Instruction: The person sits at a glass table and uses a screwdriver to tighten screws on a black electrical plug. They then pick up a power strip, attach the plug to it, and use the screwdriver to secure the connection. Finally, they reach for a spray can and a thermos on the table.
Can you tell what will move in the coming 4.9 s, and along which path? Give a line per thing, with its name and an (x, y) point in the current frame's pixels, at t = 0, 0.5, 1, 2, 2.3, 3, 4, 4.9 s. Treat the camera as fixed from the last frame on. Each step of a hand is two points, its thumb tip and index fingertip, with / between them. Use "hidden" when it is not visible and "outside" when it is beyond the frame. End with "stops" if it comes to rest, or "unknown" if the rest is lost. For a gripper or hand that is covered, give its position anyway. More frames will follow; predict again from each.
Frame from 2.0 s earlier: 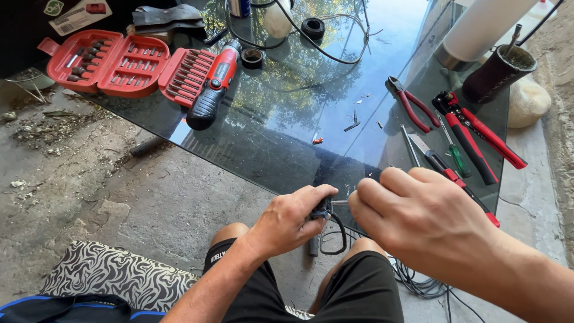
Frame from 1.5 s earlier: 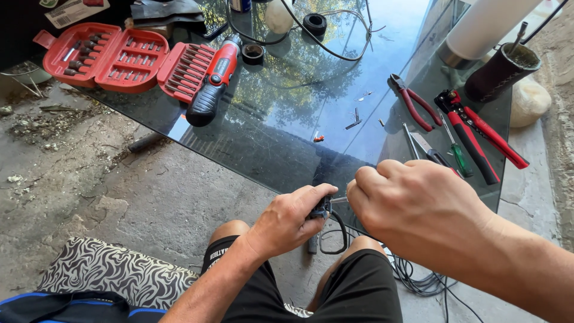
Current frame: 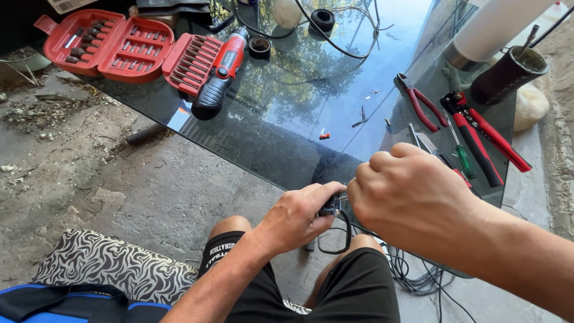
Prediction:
black electrical plug with cord: (330, 205) (331, 205) (325, 201) (306, 211) (303, 211) (298, 203) (307, 205) (328, 150)
clear-handled screwdriver with red cap: (344, 195) (361, 192) (402, 161) (418, 169) stops
left hand: (327, 217)/(343, 189) (329, 218)/(344, 187) (332, 212)/(335, 186) (314, 220)/(313, 197) (319, 238)/(304, 200) (298, 218)/(280, 195) (311, 223)/(301, 178) (332, 168)/(324, 131)
right hand: (368, 187)/(381, 209) (368, 202)/(387, 196) (398, 183)/(403, 161) (334, 236)/(333, 213) (322, 222)/(320, 212) (308, 228)/(311, 212) (323, 213)/(320, 228) (338, 144)/(335, 121)

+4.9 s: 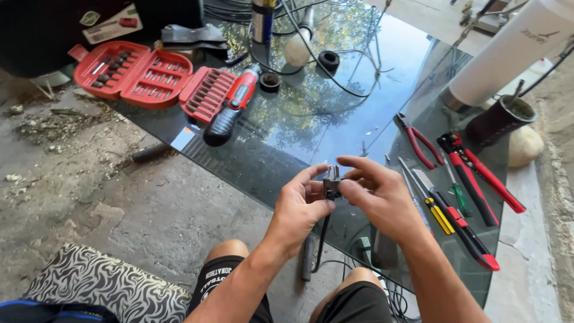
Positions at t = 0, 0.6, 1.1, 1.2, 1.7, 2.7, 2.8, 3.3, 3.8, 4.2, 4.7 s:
black electrical plug with cord: (332, 187) (338, 190) (331, 186) (324, 175) (309, 156) (305, 156) (309, 156) (314, 158) (316, 154) stops
small orange cable clamp: (326, 167) (326, 167) (326, 167) (326, 167) (326, 167) (326, 167) (326, 167) (320, 166) (312, 165) stops
left hand: (335, 204)/(328, 167) (337, 207)/(334, 190) (331, 204)/(328, 180) (326, 190)/(321, 167) (314, 177)/(307, 155) (310, 173)/(298, 158) (312, 172)/(301, 157) (314, 172)/(304, 152) (316, 167)/(306, 154) (317, 169)/(310, 155) (318, 169)/(314, 158)
right hand: (341, 182)/(340, 160) (346, 180)/(346, 184) (359, 169)/(355, 162) (395, 158)/(391, 154) (517, 266)/(530, 262) (404, 189)/(404, 185) (380, 181)/(382, 176) (326, 170)/(326, 165) (317, 165)/(314, 163) (321, 161)/(320, 160) (321, 161)/(322, 162)

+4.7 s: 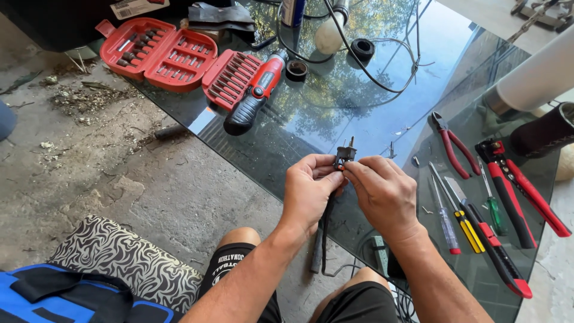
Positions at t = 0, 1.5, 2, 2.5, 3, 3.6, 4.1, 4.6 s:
black electrical plug with cord: (345, 157) (354, 163) (360, 165) (362, 169) stops
clear-handled screwdriver with red cap: (447, 223) (447, 223) (429, 210) (406, 208) (401, 207) stops
left hand: (342, 172)/(339, 159) (350, 175)/(346, 158) (351, 179)/(354, 167) stops
right hand: (348, 166)/(349, 166) (440, 240)/(456, 220) (448, 226)/(443, 211) (418, 218)/(415, 204) (412, 216)/(411, 202) (410, 214)/(409, 200) (401, 213)/(404, 205) (393, 211)/(400, 205)

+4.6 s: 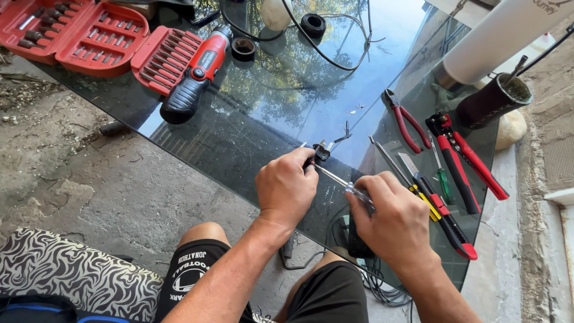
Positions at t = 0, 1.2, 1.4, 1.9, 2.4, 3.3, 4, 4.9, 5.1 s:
clear-handled screwdriver with red cap: (354, 190) (339, 179) (348, 186) (352, 189) (338, 179) (358, 191) (357, 186) (353, 188) (347, 183)
right hand: (350, 193)/(357, 187) (345, 183)/(357, 186) (343, 191)/(354, 183) (346, 191)/(357, 180) (346, 178)/(358, 191) (355, 191)/(355, 182) (354, 185)/(357, 177) (347, 194)/(358, 187) (350, 178)/(365, 187)

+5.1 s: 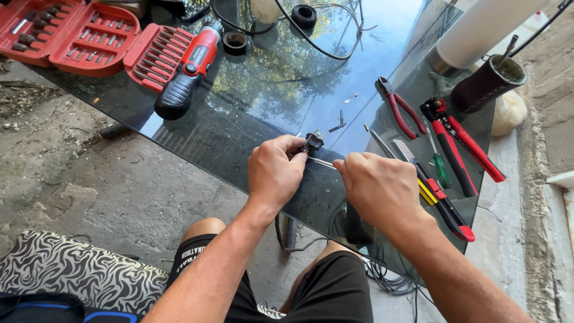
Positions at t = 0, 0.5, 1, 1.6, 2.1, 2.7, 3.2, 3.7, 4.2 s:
black electrical plug with cord: (313, 143) (314, 143) (306, 141) (313, 151) (304, 155) stops
clear-handled screwdriver with red cap: (333, 165) (332, 167) (398, 136) stops
yellow-handled screwdriver: (420, 186) (420, 186) (420, 186) (420, 174) (354, 175) (240, 173) (222, 175) (203, 176) (188, 179)
small orange cable clamp: hidden hidden (301, 152) (307, 162) (297, 163) stops
left hand: (302, 156)/(306, 142) (302, 155)/(306, 142) (300, 156)/(291, 134) (302, 168)/(308, 150) (300, 172)/(307, 142) (301, 165)/(310, 146) (293, 164)/(310, 144) (293, 165)/(310, 146) (294, 166)/(309, 149)
right hand: (342, 165)/(358, 174) (340, 168)/(356, 179) (399, 145)/(404, 135) (426, 182)/(427, 179) (391, 169)/(385, 156) (359, 159)/(333, 157) (361, 152)/(321, 151) (357, 149)/(318, 152) (349, 151)/(313, 154)

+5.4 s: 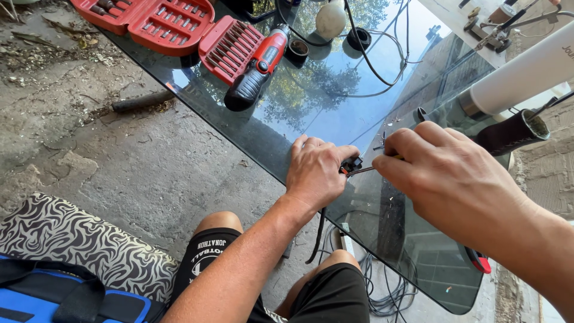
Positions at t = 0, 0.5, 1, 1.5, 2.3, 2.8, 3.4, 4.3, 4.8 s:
yellow-handled screwdriver: (373, 168) (365, 165) (381, 168) (382, 173) (391, 186) (385, 184) (397, 186) (390, 180) (391, 178)
right hand: (424, 170)/(382, 164) (399, 167)/(384, 166) (431, 172)/(388, 161) (415, 174)/(396, 169) (388, 189)/(422, 201) (382, 195)/(407, 189) (401, 195)/(401, 180) (394, 184)/(396, 179) (395, 184)/(400, 176)

